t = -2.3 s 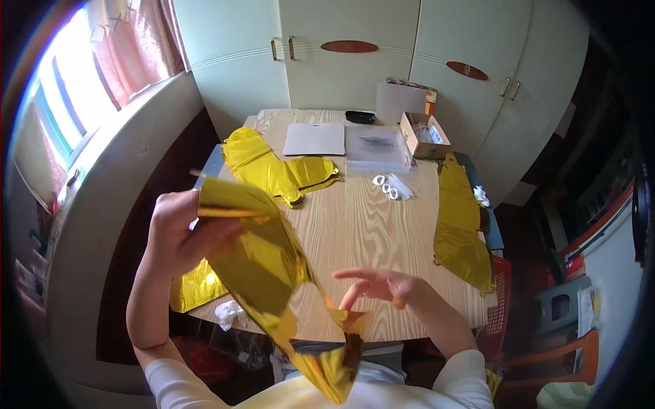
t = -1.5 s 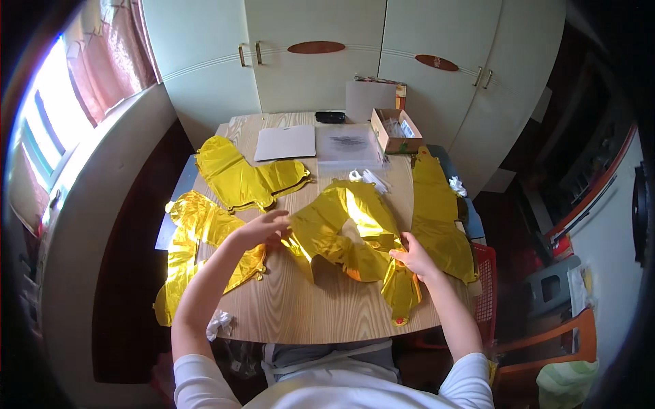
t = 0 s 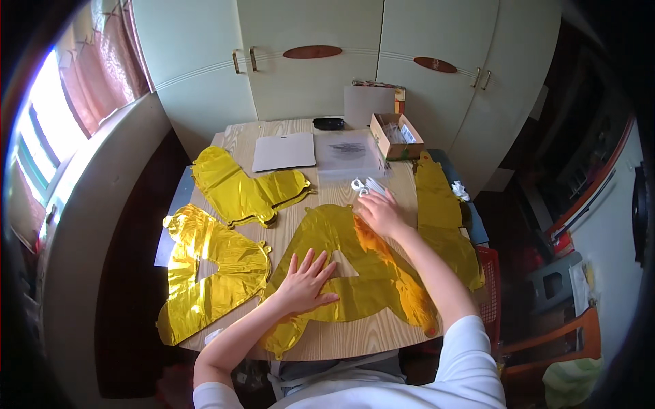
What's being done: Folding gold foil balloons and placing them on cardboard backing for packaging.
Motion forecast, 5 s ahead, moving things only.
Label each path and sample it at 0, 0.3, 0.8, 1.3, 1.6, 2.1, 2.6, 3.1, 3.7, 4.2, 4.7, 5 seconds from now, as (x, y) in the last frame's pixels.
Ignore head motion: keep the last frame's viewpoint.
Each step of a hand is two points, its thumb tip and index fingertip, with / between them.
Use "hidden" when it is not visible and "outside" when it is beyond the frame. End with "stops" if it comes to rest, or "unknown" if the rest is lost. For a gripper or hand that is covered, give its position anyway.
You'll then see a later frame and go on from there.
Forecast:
gold foil letter A balloon: (353, 274) (372, 264) stops
gold foil letter L balloon: (440, 220) (440, 220) (440, 220) (440, 220) (440, 220) (443, 232) (442, 225) (444, 231) (461, 190) (470, 194) (513, 167) (562, 176)
left hand: (337, 299)/(333, 261) (332, 303)/(331, 265) (364, 292)/(369, 259) (397, 280)/(399, 259) (396, 281)/(395, 262) (394, 284)/(394, 270) (424, 247)/(417, 255) (423, 243)/(415, 251) (420, 255)/(412, 261) (443, 221)/(429, 197) (445, 224)/(438, 193) unknown
right hand: (361, 211)/(361, 197) (425, 246)/(431, 217) (434, 252)/(431, 243) (423, 280)/(426, 258) (429, 272)/(430, 259) (431, 266)/(429, 262) (426, 269)/(431, 254) (448, 248)/(451, 251) (495, 157)/(499, 163) (492, 161)/(495, 164) (552, 152)/(550, 158) (598, 166)/(593, 164)

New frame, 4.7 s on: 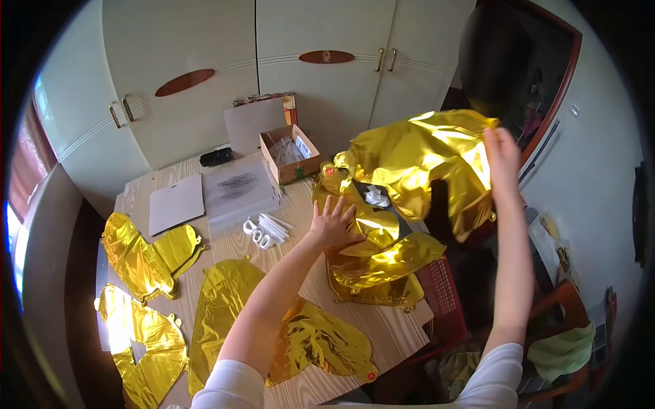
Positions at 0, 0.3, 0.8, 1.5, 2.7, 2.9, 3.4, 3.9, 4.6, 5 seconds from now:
gold foil letter L balloon: (435, 158) (503, 153) (472, 194) (289, 346) (280, 341) stops
right hand: (486, 130)/(483, 137) (551, 134)/(543, 132) (502, 163)/(501, 153) outside outside/(281, 403) outside/(279, 405) (333, 375)/(326, 353) (355, 395)/(336, 380) (358, 370)/(343, 372) (365, 361)/(344, 361)

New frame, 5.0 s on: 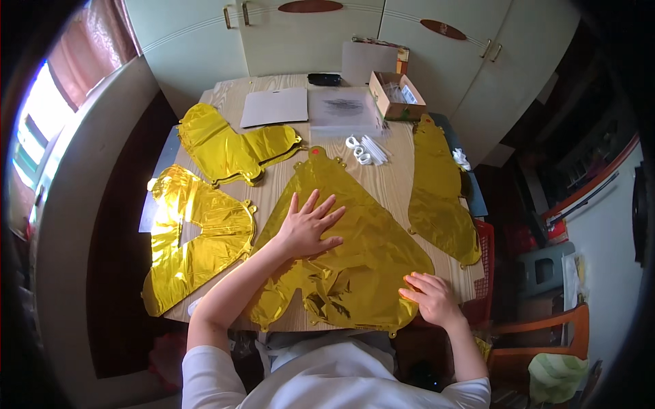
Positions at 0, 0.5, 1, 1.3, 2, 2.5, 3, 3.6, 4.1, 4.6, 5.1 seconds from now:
right hand: (419, 296)/(402, 290) (423, 284)/(412, 267) (388, 259)/(390, 231) (387, 259)/(390, 230) (308, 224)/(303, 193) (218, 315)/(198, 299) (218, 312)/(208, 301) (230, 179)/(232, 173) (232, 163)/(237, 161) (241, 161)/(241, 159) (229, 179)/(227, 162)

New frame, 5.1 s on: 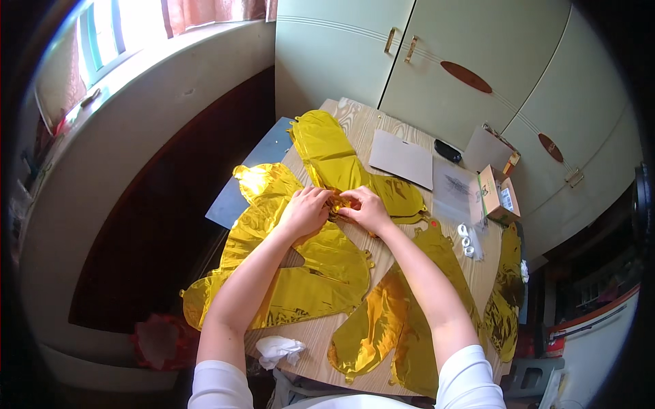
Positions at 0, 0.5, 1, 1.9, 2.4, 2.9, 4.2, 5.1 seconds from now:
gold foil letter L balloon: (345, 178) (345, 177) (343, 176) (346, 173) (424, 121) (453, 173) (466, 251) (437, 310)
left hand: (326, 208)/(331, 192) (328, 208)/(330, 190) (327, 210)/(336, 196) (341, 202)/(327, 165) (345, 201)/(328, 162) (362, 159)/(349, 160) (428, 189)/(425, 193) (410, 276)/(405, 249)
right hand: (339, 212)/(342, 192) (347, 204)/(348, 200) (349, 194)/(352, 195) (355, 184)/(358, 172) (448, 119)/(452, 112) (479, 184)/(478, 181) (478, 322)/(472, 309) (427, 364)/(434, 341)

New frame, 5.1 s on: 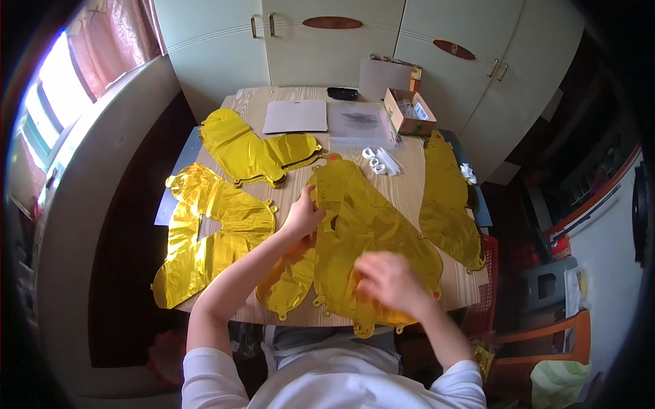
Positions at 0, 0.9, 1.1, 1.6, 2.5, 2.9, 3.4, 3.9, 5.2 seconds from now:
gold foil letter L balloon: (368, 235) (368, 241) (368, 241) (368, 241) (368, 241) (365, 240) (369, 244) (370, 245) (372, 248)
left hand: (324, 210)/(312, 189) (361, 269)/(368, 229) unknown
right hand: (358, 287)/(358, 262) (383, 242)/(380, 225) (382, 244)/(381, 225) unknown

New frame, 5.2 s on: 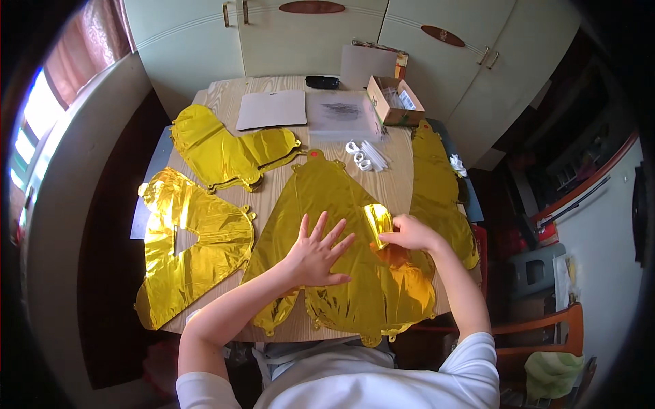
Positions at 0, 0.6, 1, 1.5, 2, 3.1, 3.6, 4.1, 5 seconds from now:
gold foil letter L balloon: (322, 305) (322, 305) (322, 305) (322, 305) (322, 305) (322, 305) (322, 305) (322, 305) (338, 289)
gold foil letter L balloon: (360, 251) (358, 256) (359, 256) (359, 257) (364, 260) (357, 258) (357, 258) (363, 267) (345, 262)
left hand: (349, 279)/(351, 233) (348, 279)/(340, 232) (350, 278)/(334, 242) (350, 278)/(337, 238) (350, 242)/(350, 230) (349, 239)/(359, 217) (353, 252)/(360, 217) (351, 251)/(359, 216) (353, 257)/(360, 216)
right hand: (378, 238)/(385, 233) (369, 238)/(364, 230) (366, 245)/(359, 226) (359, 251)/(351, 211) (359, 255)/(349, 206) (367, 283)/(360, 257) (411, 321)/(416, 300) (419, 308)/(435, 302) (327, 332)/(321, 322)

